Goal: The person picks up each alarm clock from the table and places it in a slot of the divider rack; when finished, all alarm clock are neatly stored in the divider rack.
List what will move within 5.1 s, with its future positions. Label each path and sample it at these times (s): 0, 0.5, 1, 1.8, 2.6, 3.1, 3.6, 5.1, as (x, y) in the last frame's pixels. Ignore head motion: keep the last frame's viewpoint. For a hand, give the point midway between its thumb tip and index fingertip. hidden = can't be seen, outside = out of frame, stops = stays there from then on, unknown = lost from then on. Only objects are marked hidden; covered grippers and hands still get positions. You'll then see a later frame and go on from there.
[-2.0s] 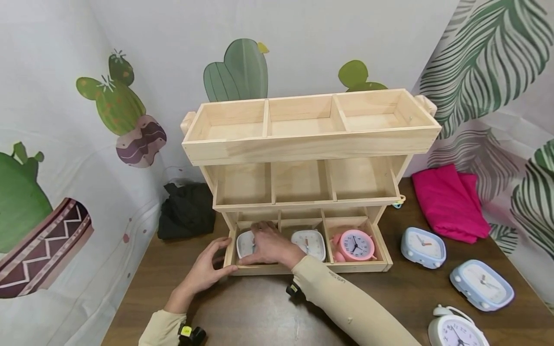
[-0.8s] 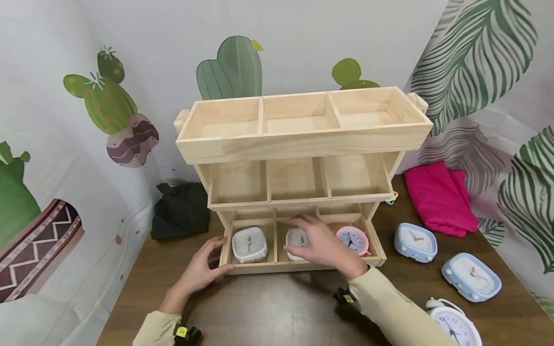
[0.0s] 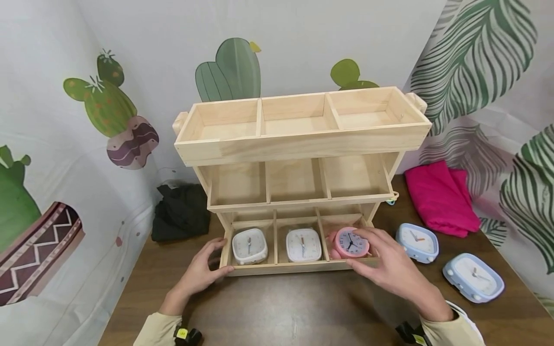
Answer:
white round twin-bell alarm clock: (463, 319) (463, 319) (463, 319) (463, 319) (447, 319) (449, 322) (437, 315) (397, 246)
right hand: (352, 249) (384, 264) (410, 281) (433, 305) (436, 318) (441, 325) (432, 318) (389, 246)

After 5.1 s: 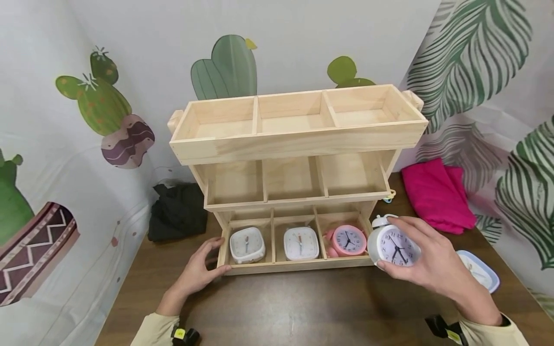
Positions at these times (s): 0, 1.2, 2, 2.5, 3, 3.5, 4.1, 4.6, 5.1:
white round twin-bell alarm clock: (394, 246) (367, 195) (353, 170) (351, 170) (349, 168) (347, 173) stops
right hand: (386, 244) (362, 189) (351, 158) (350, 158) (349, 155) (348, 160) (372, 174) (394, 194) (415, 216)

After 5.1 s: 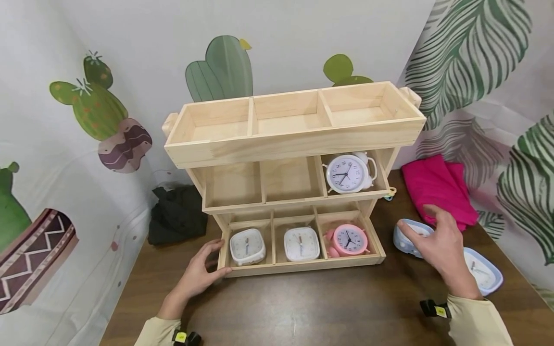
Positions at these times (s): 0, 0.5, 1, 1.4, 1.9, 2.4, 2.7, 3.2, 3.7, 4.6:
light blue square alarm clock: (413, 237) (413, 237) (416, 237) (411, 233) (409, 232) (407, 232) (407, 232) (393, 232) hidden (383, 215)
right hand: (415, 215) (420, 226) (417, 230) (413, 232) (413, 235) (416, 233) (417, 231) (414, 226) (410, 224) (388, 207)

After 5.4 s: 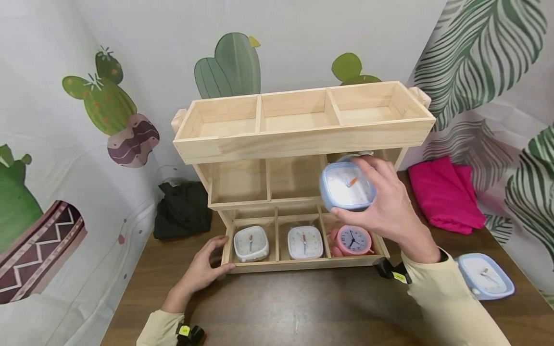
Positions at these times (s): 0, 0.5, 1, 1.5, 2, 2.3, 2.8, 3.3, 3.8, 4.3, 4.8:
light blue square alarm clock: (348, 186) (323, 178) (306, 173) (297, 173) stops
right hand: (344, 186) (316, 177) (298, 169) (288, 168) (285, 170) (285, 172) (286, 173) (291, 172) (315, 178) (353, 187) (387, 199)

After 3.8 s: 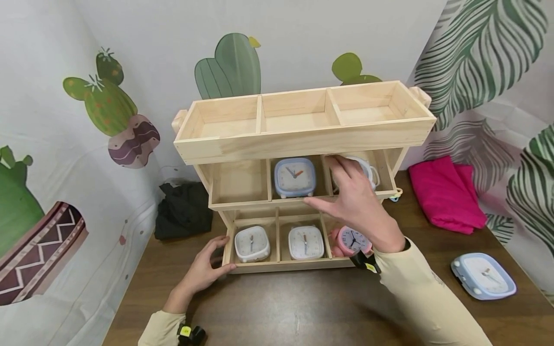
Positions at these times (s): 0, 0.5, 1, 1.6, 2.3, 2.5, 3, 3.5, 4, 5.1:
light blue square alarm clock: (484, 276) (484, 276) (484, 276) (484, 276) (484, 276) (484, 276) (484, 276) (484, 276) (477, 273) (463, 266)
right hand: (316, 178) (353, 187) (388, 198) (418, 213) (452, 224) (461, 230) (473, 243) (477, 254) (480, 264) (461, 254)

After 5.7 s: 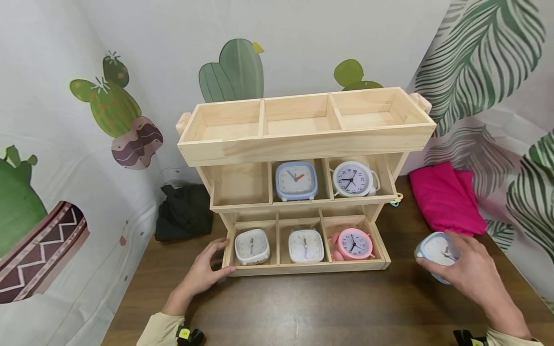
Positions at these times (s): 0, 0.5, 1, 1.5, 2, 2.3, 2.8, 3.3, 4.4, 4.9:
light blue square alarm clock: (441, 256) (420, 248) (402, 242) (375, 235) (341, 222) (315, 217) (278, 199) (255, 186) (237, 183) (238, 184)
right hand: (435, 248) (413, 241) (394, 239) (365, 234) (329, 224) (305, 219) (267, 202) (243, 188) (225, 183) (226, 186)

